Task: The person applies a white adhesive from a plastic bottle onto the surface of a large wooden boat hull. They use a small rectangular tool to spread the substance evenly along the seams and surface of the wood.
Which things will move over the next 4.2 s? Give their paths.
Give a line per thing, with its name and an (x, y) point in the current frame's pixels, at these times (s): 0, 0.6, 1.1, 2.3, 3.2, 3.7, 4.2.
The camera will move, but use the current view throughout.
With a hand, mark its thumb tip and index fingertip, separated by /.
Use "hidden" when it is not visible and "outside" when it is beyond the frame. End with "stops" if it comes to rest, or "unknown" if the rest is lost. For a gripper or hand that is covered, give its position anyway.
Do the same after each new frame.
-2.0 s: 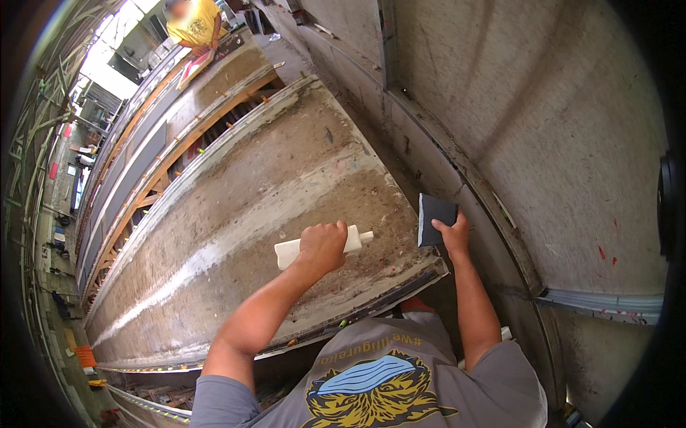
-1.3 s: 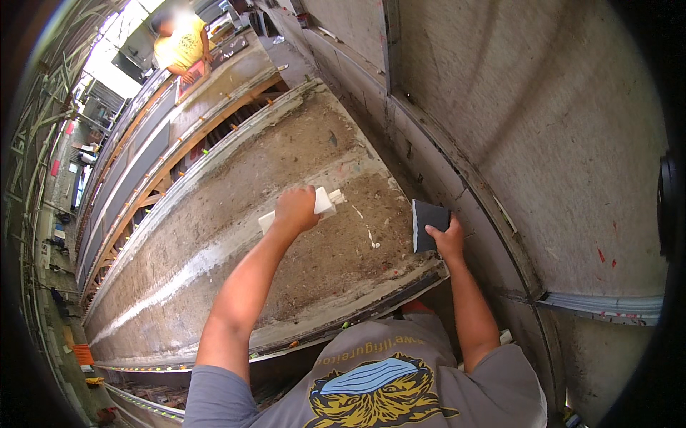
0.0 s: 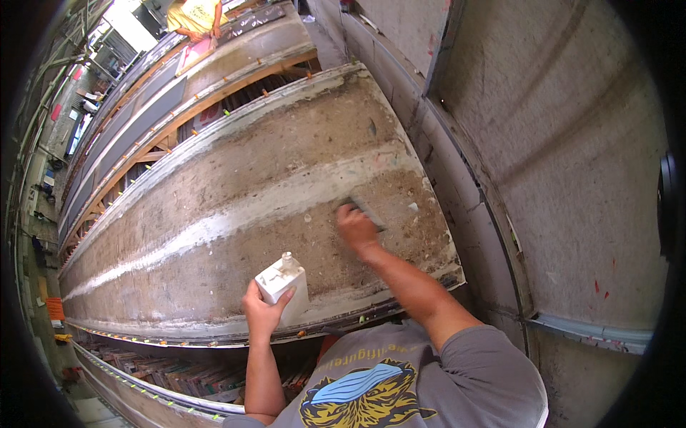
white plastic glue bottle: (284, 287) (280, 295) (273, 294) (282, 292) (370, 267) (372, 245) (380, 234)
black rectangular spreader: (366, 214) (415, 191) (371, 192) (445, 225) (455, 228) (452, 239) (453, 239)
left hand: (290, 290)/(273, 278) (287, 298)/(269, 287) (279, 298)/(261, 287) (290, 297)/(270, 278) (380, 280)/(355, 262) (397, 257)/(386, 237) (403, 246)/(394, 227)
right hand: (348, 219)/(350, 207) (417, 197)/(419, 187) (373, 200)/(375, 186) (446, 222)/(457, 208) (461, 239)/(462, 223) (456, 251)/(459, 235) (456, 252)/(459, 236)

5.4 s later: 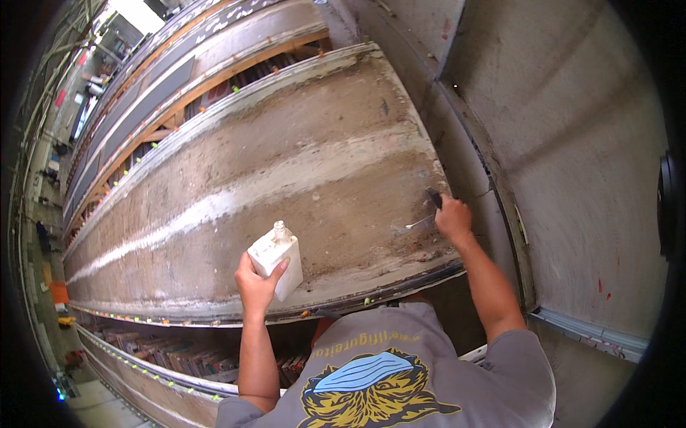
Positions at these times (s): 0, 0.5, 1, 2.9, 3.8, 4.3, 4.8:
white plastic glue bottle: (278, 260) (243, 269) (232, 262) (257, 281) (273, 283) (278, 277) (281, 276)
black rectangular spreader: (435, 199) (385, 221) (310, 261) (322, 212) (435, 150) (413, 158) (426, 168)
left hand: (285, 262)/(265, 249) (250, 273)/(233, 260) (237, 266)/(223, 256) (263, 282)/(247, 274) (280, 284)/(263, 274) (285, 280)/(268, 269) (288, 279)/(271, 269)
right hand: (441, 210)/(443, 200) (394, 238)/(395, 225) (316, 273)/(314, 260) (323, 208)/(336, 197) (436, 156)/(446, 148) (409, 167)/(416, 156) (420, 172)/(429, 169)

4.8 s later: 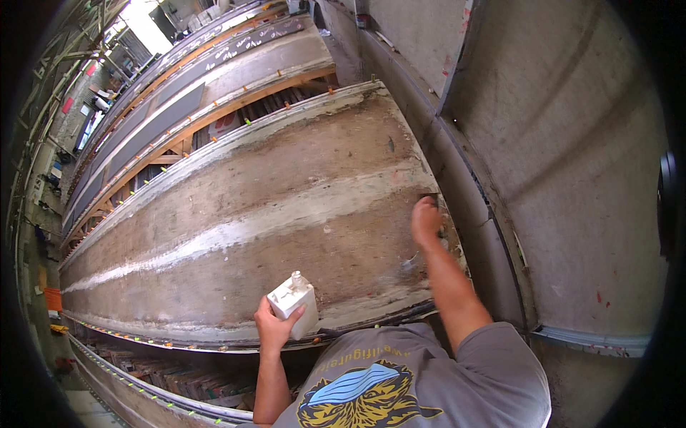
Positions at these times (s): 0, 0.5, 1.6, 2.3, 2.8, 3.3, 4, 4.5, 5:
white plastic glue bottle: (294, 305) (309, 305) (275, 313) (273, 314) (314, 313) (348, 321) (358, 318) (347, 321) (324, 333)
black rectangular spreader: (428, 201) (435, 211) (444, 244) (415, 251) (442, 253) (454, 244) (423, 249) (416, 245) (412, 207)
left hand: (301, 307)/(284, 298) (316, 309)/(298, 298) (282, 320)/(265, 300) (281, 321)/(265, 305) (323, 317)/(297, 302) (358, 324)/(331, 312) (368, 320)/(342, 310) (357, 323)/(332, 315) (334, 336)/(311, 330)
right hand: (423, 205)/(431, 202) (433, 220)/(438, 211) (445, 250)/(452, 245) (429, 260)/(426, 244) (450, 261)/(438, 253) (462, 253)/(450, 244) (437, 251)/(428, 237) (416, 256)/(408, 244) (410, 216)/(409, 201)

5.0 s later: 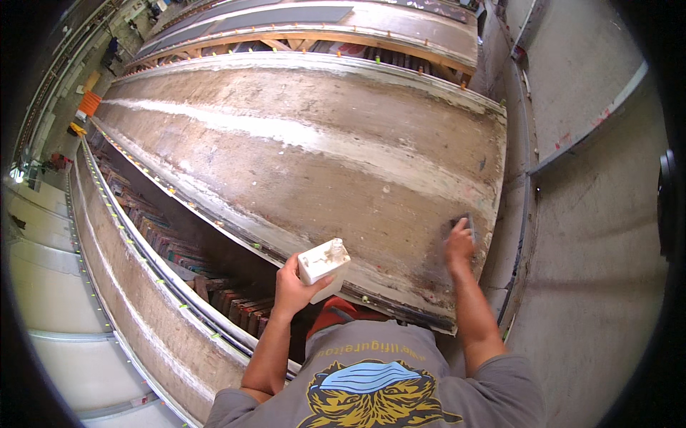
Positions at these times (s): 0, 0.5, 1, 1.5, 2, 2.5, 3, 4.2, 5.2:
white plastic glue bottle: (325, 269) (290, 250) (275, 233) (267, 231) (253, 225) (250, 224) (249, 229) (293, 237) (377, 263)
black rectangular spreader: (463, 227) (420, 206) (378, 194) (341, 184) (333, 209) (289, 196) (413, 202) (479, 260) (485, 238)
left hand: (332, 277)/(315, 258) (294, 259)/(281, 242) (277, 241)/(267, 226) (269, 240)/(258, 224) (255, 235)/(245, 220) (252, 233)/(243, 219) (251, 236)/(244, 221) (296, 246)/(287, 227) (381, 273)/(368, 246)
right hand: (457, 232)/(464, 219) (413, 212)/(418, 199) (369, 206)/(368, 192) (335, 194)/(333, 180) (333, 208)/(344, 199) (286, 196)/(298, 190) (407, 198)/(416, 199) (477, 255)/(488, 256) (485, 236)/(497, 232)

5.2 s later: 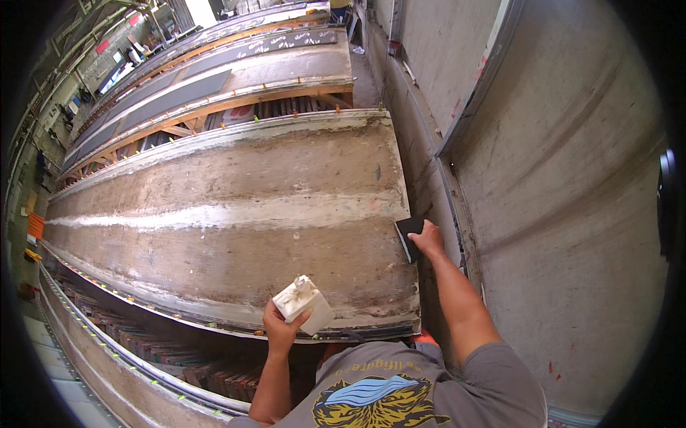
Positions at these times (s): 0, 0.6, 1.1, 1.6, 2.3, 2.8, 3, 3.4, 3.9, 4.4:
white plastic glue bottle: (303, 305) (333, 305) (353, 308) (360, 281) (373, 201) (363, 173) (363, 165) (361, 174) (352, 159) (346, 150)
black rectangular spreader: (411, 236) (411, 230) (404, 229) (392, 184) (411, 148) (363, 111) (352, 108) (350, 120) (334, 108) (335, 112)
left hand: (310, 312)/(291, 294) (321, 312)/(298, 309) (330, 315)/(318, 312) (356, 280)/(334, 283) (384, 198)/(357, 199) (373, 168)/(349, 177) (371, 159)/(350, 173) (369, 167)/(349, 186) (358, 150)/(343, 168) (353, 144)/(336, 156)
right hand: (409, 235)/(420, 226) (410, 228)/(415, 220) (403, 228)/(405, 219) (391, 181)/(394, 173) (410, 147)/(411, 141) (363, 111)/(363, 107) (351, 107)/(350, 102) (350, 119)/(345, 114) (335, 107)/(330, 103) (334, 112)/(331, 109)

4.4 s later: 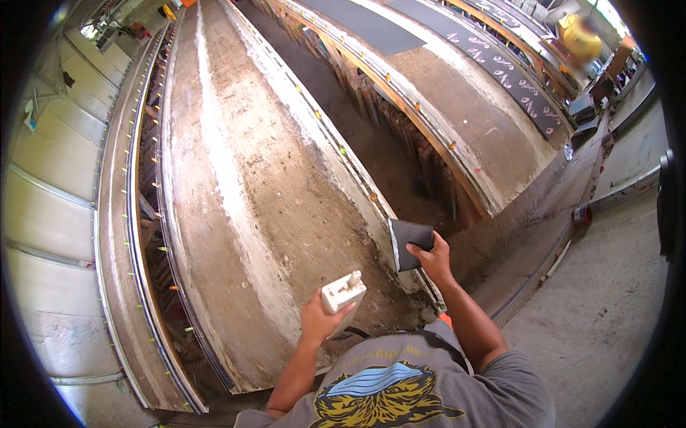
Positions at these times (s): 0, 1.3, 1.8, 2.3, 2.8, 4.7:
white plastic glue bottle: (342, 300) (356, 312) (368, 327) (412, 340) (400, 335) (367, 318)
black rectangular spreader: (411, 244) (377, 231) (364, 222) (355, 253) (344, 251) (331, 204)
left hand: (353, 306)/(332, 290) (366, 308)/(341, 310) (375, 318)/(349, 331) (413, 330)/(398, 350) (409, 325)/(396, 348) (372, 300)/(353, 309)
right hand: (409, 245)/(415, 234) (379, 233)/(379, 218) (365, 226)/(364, 210) (361, 256)/(350, 238) (347, 252)/(337, 241) (334, 207)/(328, 197)

